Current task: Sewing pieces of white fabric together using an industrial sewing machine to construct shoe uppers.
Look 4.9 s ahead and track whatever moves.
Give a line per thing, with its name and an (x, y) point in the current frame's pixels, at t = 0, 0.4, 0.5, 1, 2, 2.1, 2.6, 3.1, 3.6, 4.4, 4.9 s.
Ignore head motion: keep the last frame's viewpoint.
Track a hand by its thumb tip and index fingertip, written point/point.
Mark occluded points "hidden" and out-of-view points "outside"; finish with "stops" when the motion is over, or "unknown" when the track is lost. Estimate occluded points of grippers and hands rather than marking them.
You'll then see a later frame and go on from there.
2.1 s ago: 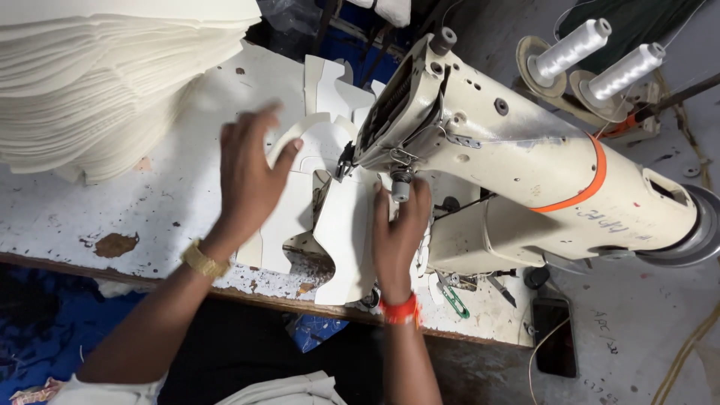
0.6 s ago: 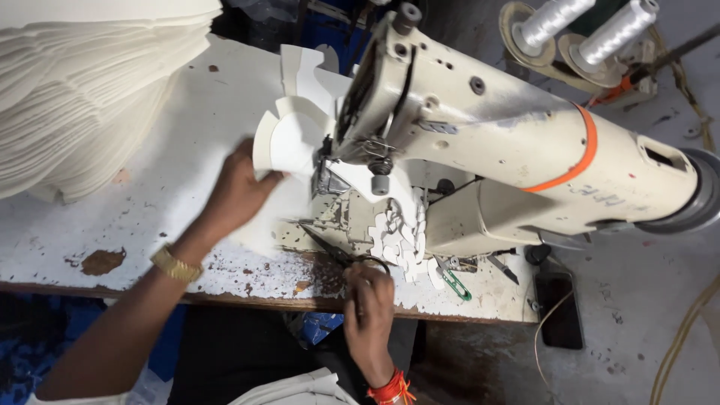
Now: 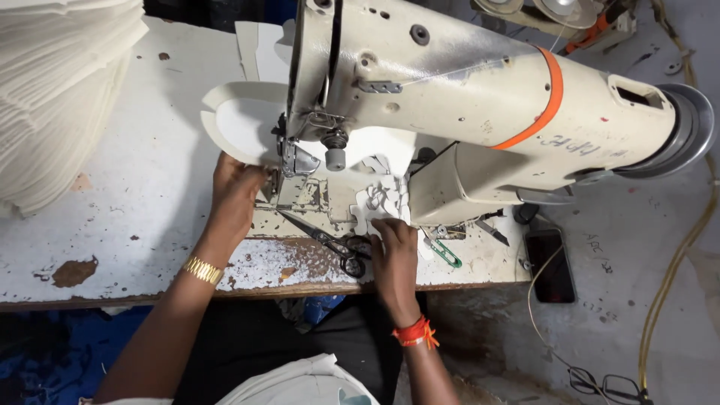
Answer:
white shoe upper with cream border: hidden hidden hidden outside outside outside (176, 283) (172, 280) (165, 280) (169, 278) (184, 292)
small white fabric tab: hidden hidden hidden (392, 274) (322, 304) (320, 304) (279, 288) (197, 312) (186, 313) (191, 311) (208, 330)
left hand: (264, 174)/(258, 152) (177, 201)/(156, 176) (10, 146)/outside outside outside outside (171, 315)/(178, 302) (178, 315)/(178, 304) (177, 318)/(177, 303) (180, 315)/(177, 301) (181, 335)/(176, 307)
right hand: (375, 236)/(376, 221) (365, 220)/(358, 208) (369, 223)/(370, 217) (399, 285)/(404, 276) (338, 299)/(337, 289) (336, 299)/(335, 289) (296, 285)/(296, 281) (208, 301)/(204, 294) (199, 305)/(196, 295) (202, 301)/(197, 292) (263, 301)/(261, 269)

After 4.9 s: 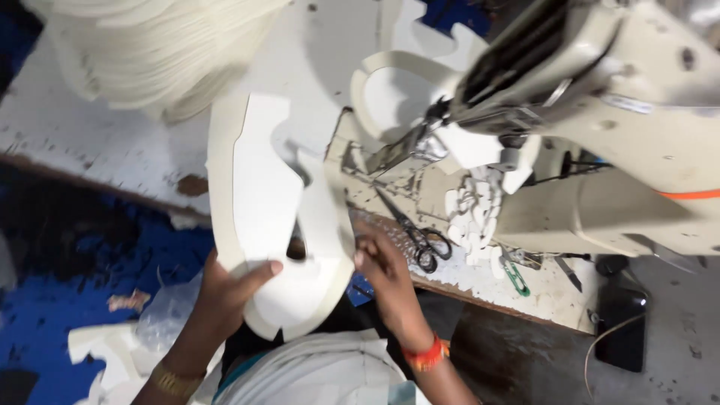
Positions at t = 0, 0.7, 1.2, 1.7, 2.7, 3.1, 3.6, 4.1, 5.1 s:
white shoe upper with cream border: (287, 225) (424, 149) (428, 127) (430, 129) (425, 122) (427, 115) (424, 128) (411, 165) (420, 172)
small white fabric tab: (298, 268) (435, 181) (449, 156) (450, 157) (441, 144) (441, 140) (435, 137) (430, 131) (429, 123)
left hand: (277, 264)/(274, 236) (411, 186)/(395, 158) (424, 155)/(409, 120) (421, 150)/(407, 100) (419, 135)/(396, 70) (419, 137)/(383, 64) (423, 120)/(418, 49) (420, 127)/(421, 99) (411, 153)/(409, 140)
right hand: (355, 258)/(357, 227) (515, 231)/(519, 208) outside outside (433, 157)/(442, 147) (434, 160)/(439, 150) (431, 157)/(438, 150) (422, 151)/(435, 160) (431, 163)/(434, 154)

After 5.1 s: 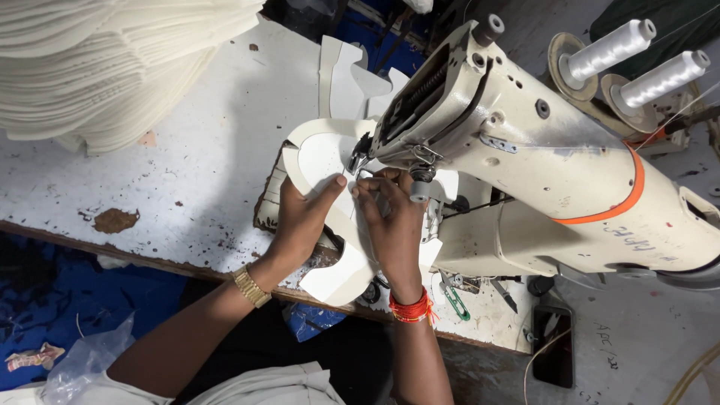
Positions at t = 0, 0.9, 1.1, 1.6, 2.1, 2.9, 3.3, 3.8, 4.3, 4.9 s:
white shoe upper with cream border: (444, 211) (444, 211) (444, 211) (444, 211) (444, 211) (444, 211) (370, 219) (283, 228) (268, 201) (353, 73)
white shoe upper with cream border: (349, 202) (338, 200) (336, 201) (369, 189) (359, 159) (321, 165) stops
white shoe upper with cream border: (351, 84) (351, 84) (351, 84) (351, 84) (351, 84) (351, 84) (351, 84) (351, 84) (351, 84) (323, 39)
small white fabric tab: (347, 160) hidden hidden (343, 149) (341, 156) (325, 172) (330, 178) stops
black scissors: (370, 273) (370, 273) (370, 273) (370, 273) (370, 273) (370, 273) (355, 271) (335, 290) (318, 274) (359, 292)
sewing machine handwheel: (695, 279) (695, 279) (695, 279) (695, 279) outside outside stops
left hand: (342, 184)/(341, 172) (358, 159)/(355, 143) (359, 160)/(363, 145) (344, 161)/(341, 133) (344, 181)/(353, 185) (351, 240)/(354, 230) (310, 176)/(296, 137) (295, 192)/(295, 166) (270, 177)/(256, 142) (264, 140)/(272, 132)
right hand: (358, 194)/(362, 185) (360, 198)/(361, 183) (358, 198)/(360, 180) (506, 242)/(509, 231) outside (632, 290)/(685, 300) (376, 309)/(381, 278) (331, 319)/(346, 273) (318, 288)/(331, 249) (356, 313)/(371, 281)

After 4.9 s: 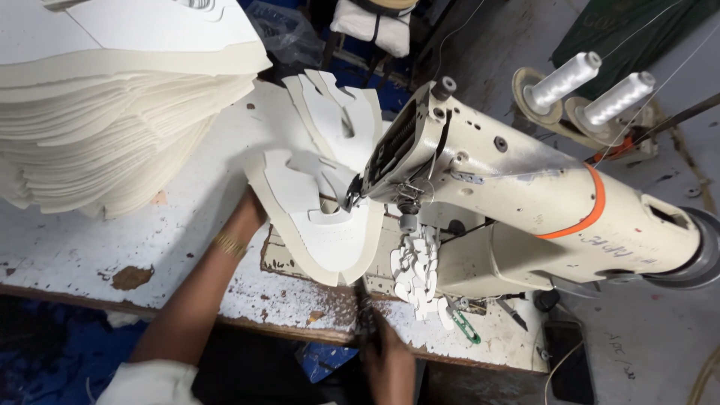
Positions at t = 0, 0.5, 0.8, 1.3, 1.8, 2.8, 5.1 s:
white shoe upper with cream border: (321, 211) (328, 228) (322, 222) (330, 217) (322, 225) (308, 219) (333, 193)
small white fabric tab: (328, 218) (328, 223) (326, 216) (344, 209) (351, 208) hidden hidden
black scissors: (364, 317) (401, 302) stops
sewing machine handwheel: (700, 256) (700, 256) (700, 256) (700, 256) (700, 256) (700, 256) (692, 228)
left hand: (266, 184)/(273, 176) (331, 202)/(331, 200) (331, 212)/(330, 207) (332, 210)/(324, 209) (343, 215)/(328, 219) (336, 210)/(325, 212) (334, 182)/(339, 171)
right hand: (364, 342)/(376, 308) (353, 250)/(358, 226) (335, 248)/(357, 225) (362, 230)/(367, 207) (374, 230)/(383, 220) (352, 224)/(363, 203) outside

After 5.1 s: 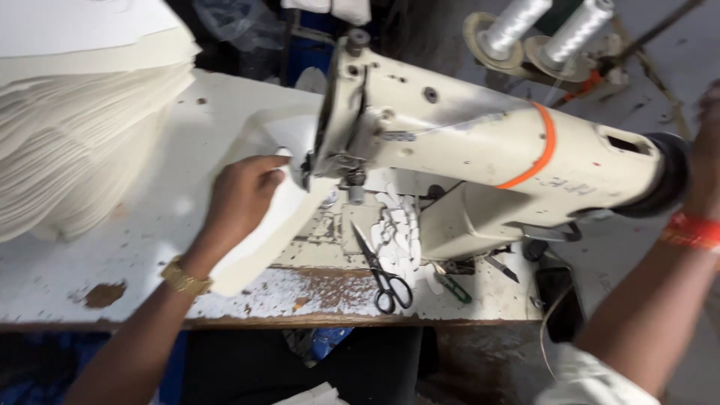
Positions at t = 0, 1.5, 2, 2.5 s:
white shoe upper with cream border: (276, 191) (219, 179) stops
left hand: (283, 177)/(287, 164) (237, 278)/(224, 256) (236, 279)/(224, 256) (245, 293)/(229, 271)

